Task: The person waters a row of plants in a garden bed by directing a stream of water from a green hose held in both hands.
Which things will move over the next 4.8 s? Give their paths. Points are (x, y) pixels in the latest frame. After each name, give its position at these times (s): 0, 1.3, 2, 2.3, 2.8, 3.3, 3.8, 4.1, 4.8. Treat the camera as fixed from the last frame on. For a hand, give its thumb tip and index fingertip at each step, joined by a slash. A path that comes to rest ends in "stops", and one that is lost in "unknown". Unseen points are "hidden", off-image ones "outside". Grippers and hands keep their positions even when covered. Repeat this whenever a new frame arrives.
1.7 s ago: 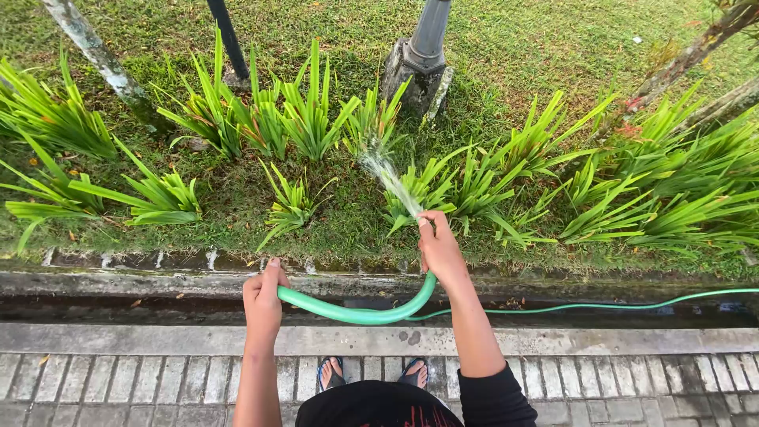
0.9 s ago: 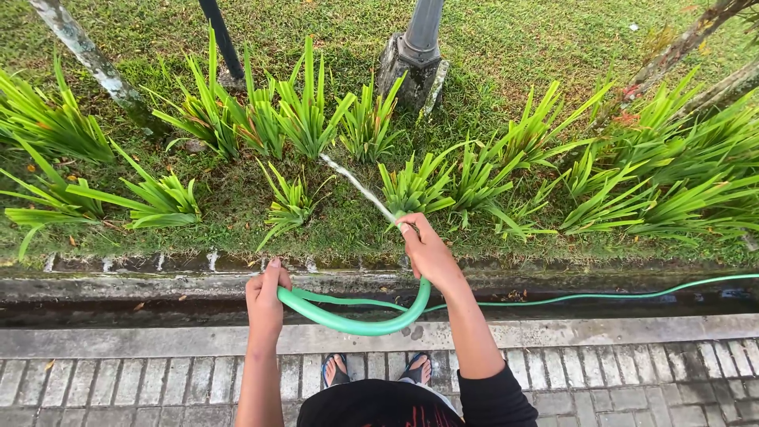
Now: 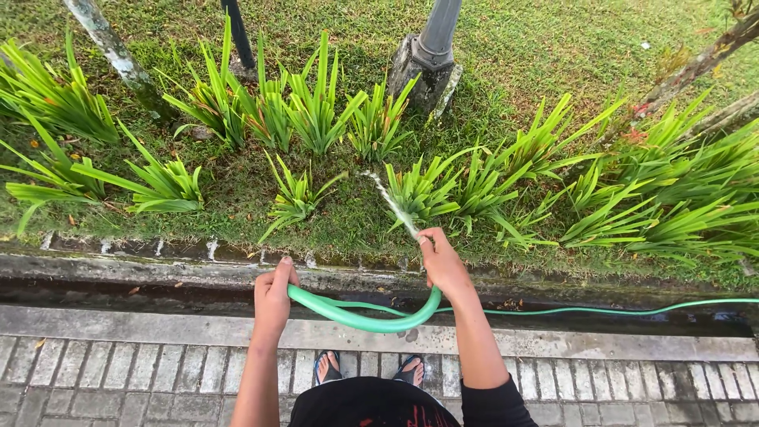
green garden hose: (370, 325) (331, 347) (409, 349) (469, 369) (485, 382) (464, 373) (450, 350) (470, 348) (513, 373)
left hand: (286, 260)/(293, 291) (260, 277)/(266, 306) (349, 272)/(341, 299) (411, 287)/(399, 314) (419, 290)/(413, 319) (390, 284)/(389, 313) (380, 269)/(377, 300) (401, 275)/(393, 303) (455, 295)/(444, 322)
right hand: (421, 239)/(419, 238) (387, 272)/(383, 270) (518, 303)/(515, 299) (588, 331)/(585, 326) (600, 330)/(594, 322) (560, 304)/(556, 293) (553, 284)/(547, 278) (579, 290)/(576, 283) (598, 320)/(592, 314)

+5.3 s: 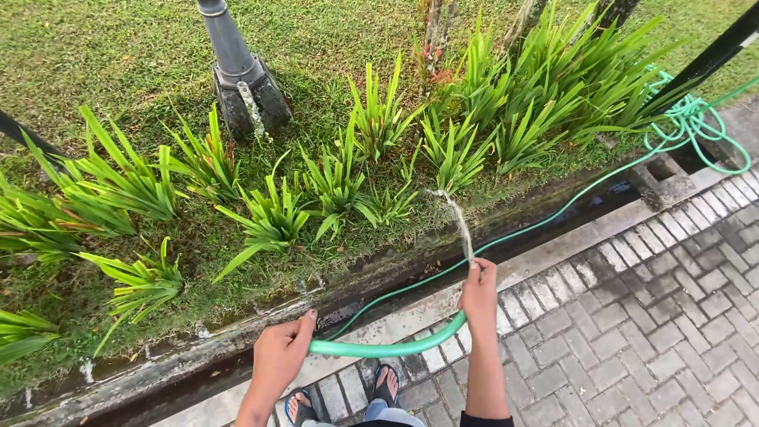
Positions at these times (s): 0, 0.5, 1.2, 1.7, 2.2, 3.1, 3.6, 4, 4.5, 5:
green garden hose: (391, 350) (417, 326) (287, 354) outside outside outside outside outside outside outside
left hand: (312, 315)/(306, 344) (337, 350)/(323, 350) (80, 369)/(91, 395) outside outside outside unknown
right hand: (474, 265)/(473, 262) (530, 250)/(530, 247) (397, 249)/(395, 249) (315, 292)/(314, 290) (315, 301)/(317, 298) (62, 361)/(73, 356) outside outside outside outside

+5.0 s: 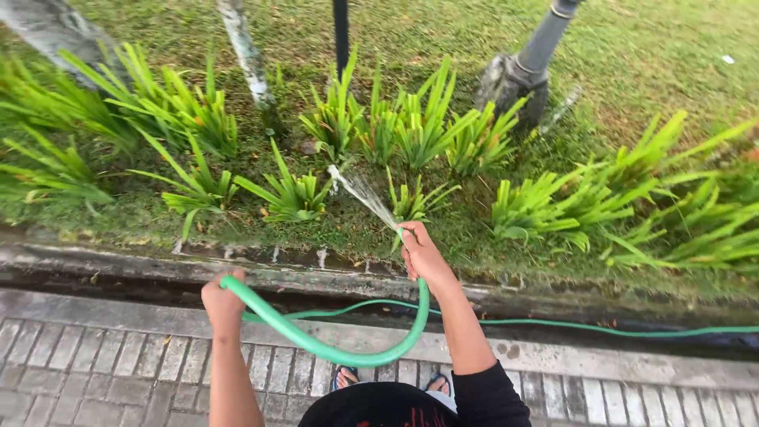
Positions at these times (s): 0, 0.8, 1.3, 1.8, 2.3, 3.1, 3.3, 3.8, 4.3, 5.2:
green garden hose: (338, 356) (330, 366) (331, 378) (343, 374) (363, 357) (354, 354) (347, 362) (343, 361) (346, 358) (366, 364)
left hand: (237, 271)/(238, 284) (209, 328)/(216, 343) (219, 319)/(225, 336) (234, 306)/(238, 324) (250, 291)/(254, 305) (242, 290)/(245, 309) (236, 296)/(241, 314) (234, 298)/(239, 316) (238, 293)/(243, 311) (253, 299)/(258, 317)
right hand: (404, 233)/(396, 231) (350, 223)/(345, 221) (348, 235)/(342, 233) (374, 239)/(369, 237) (409, 246)/(405, 246) (384, 242)/(380, 240) (373, 238)/(368, 238) (369, 220)/(364, 218) (384, 215)/(378, 211) (409, 224)/(402, 220)

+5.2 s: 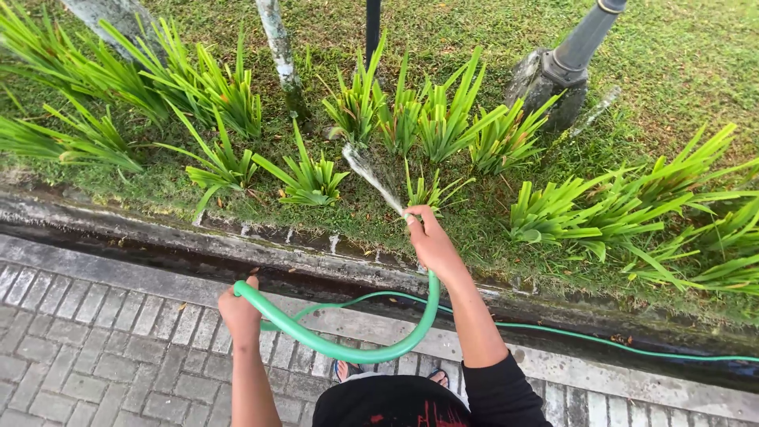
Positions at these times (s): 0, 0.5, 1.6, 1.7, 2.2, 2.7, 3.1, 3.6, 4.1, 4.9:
green garden hose: (353, 356) (343, 365) (373, 372) (372, 374) (385, 362) (418, 381) (386, 313) (348, 276) (330, 250) (336, 265)
left hand: (252, 277)/(256, 295) (239, 292)/(243, 310) (286, 270)/(285, 286) (286, 271)/(284, 288) (300, 275)/(300, 288) (335, 298)/(322, 294) (281, 277)/(283, 294) (239, 253)/(247, 267) (227, 231)/(233, 250) (242, 232)/(245, 252)
right hand: (411, 220)/(405, 215) (381, 215)/(375, 210) (441, 260)/(436, 258) (437, 263)/(433, 261) (462, 263)/(460, 260) (517, 251)/(514, 245) (484, 240)/(477, 237) (465, 234)/(462, 233) (436, 227)/(433, 225) (441, 243)/(438, 242)

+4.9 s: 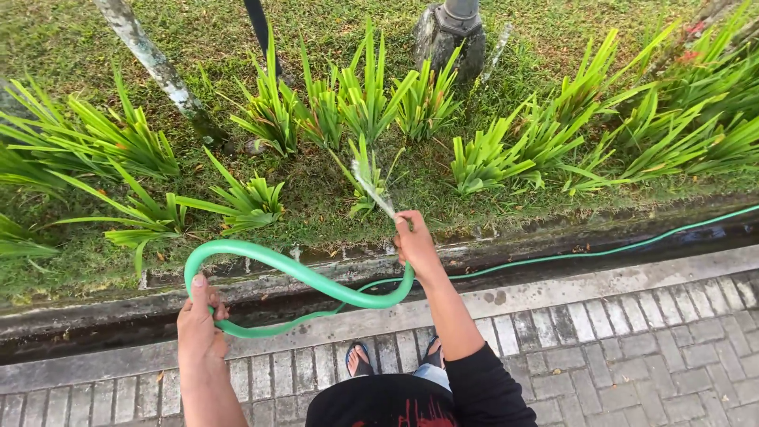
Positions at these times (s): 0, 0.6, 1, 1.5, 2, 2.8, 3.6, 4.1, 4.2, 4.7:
green garden hose: (306, 275) (297, 264) (308, 267) (330, 260) (334, 269) (301, 292) (342, 268) (328, 272) (312, 279) (267, 321)
left hand: (197, 278)/(208, 296) (184, 299)/(197, 317) (196, 292)/(208, 314) (215, 287)/(218, 306) (208, 273)/(217, 294) (174, 296)/(194, 319) (214, 276)/(227, 297) (199, 287)/(212, 310) (187, 296)/(203, 320) (144, 330)/(175, 349)
right hand: (398, 220)/(395, 219) (405, 216)/(404, 214) (408, 226)/(406, 224) (430, 240)/(429, 237) (434, 243)/(434, 242) (389, 220)/(386, 218) (458, 218)/(457, 216) (437, 218)/(438, 215) (415, 219)/(415, 216) (329, 229)/(325, 224)

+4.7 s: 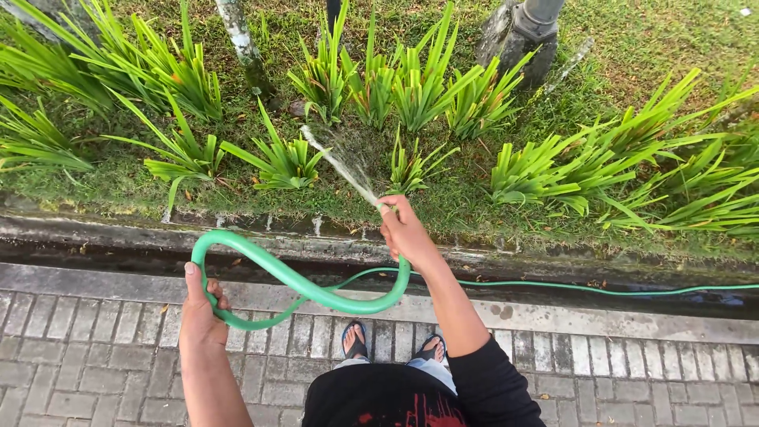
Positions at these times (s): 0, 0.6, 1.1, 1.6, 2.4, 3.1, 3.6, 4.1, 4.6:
green garden hose: (302, 286) (293, 291) (313, 264) (345, 251) (456, 262) (527, 305) (517, 313) (485, 327) (586, 318)
left hand: (185, 266)/(209, 291) (177, 266)/(206, 290) (197, 250)/(219, 276) (236, 222)/(246, 251) (357, 209)/(353, 234) (441, 238)/(433, 261) (426, 253)/(423, 278) (389, 263)/(389, 285) (473, 272)/(471, 291)
right hand: (383, 210)/(378, 204) (349, 223)/(344, 222) (385, 228)/(381, 226) (429, 239)/(425, 237) (570, 295)/(567, 293) (634, 325)/(626, 321) (634, 318)/(628, 312) (625, 300)/(618, 293) (728, 299)/(720, 292)

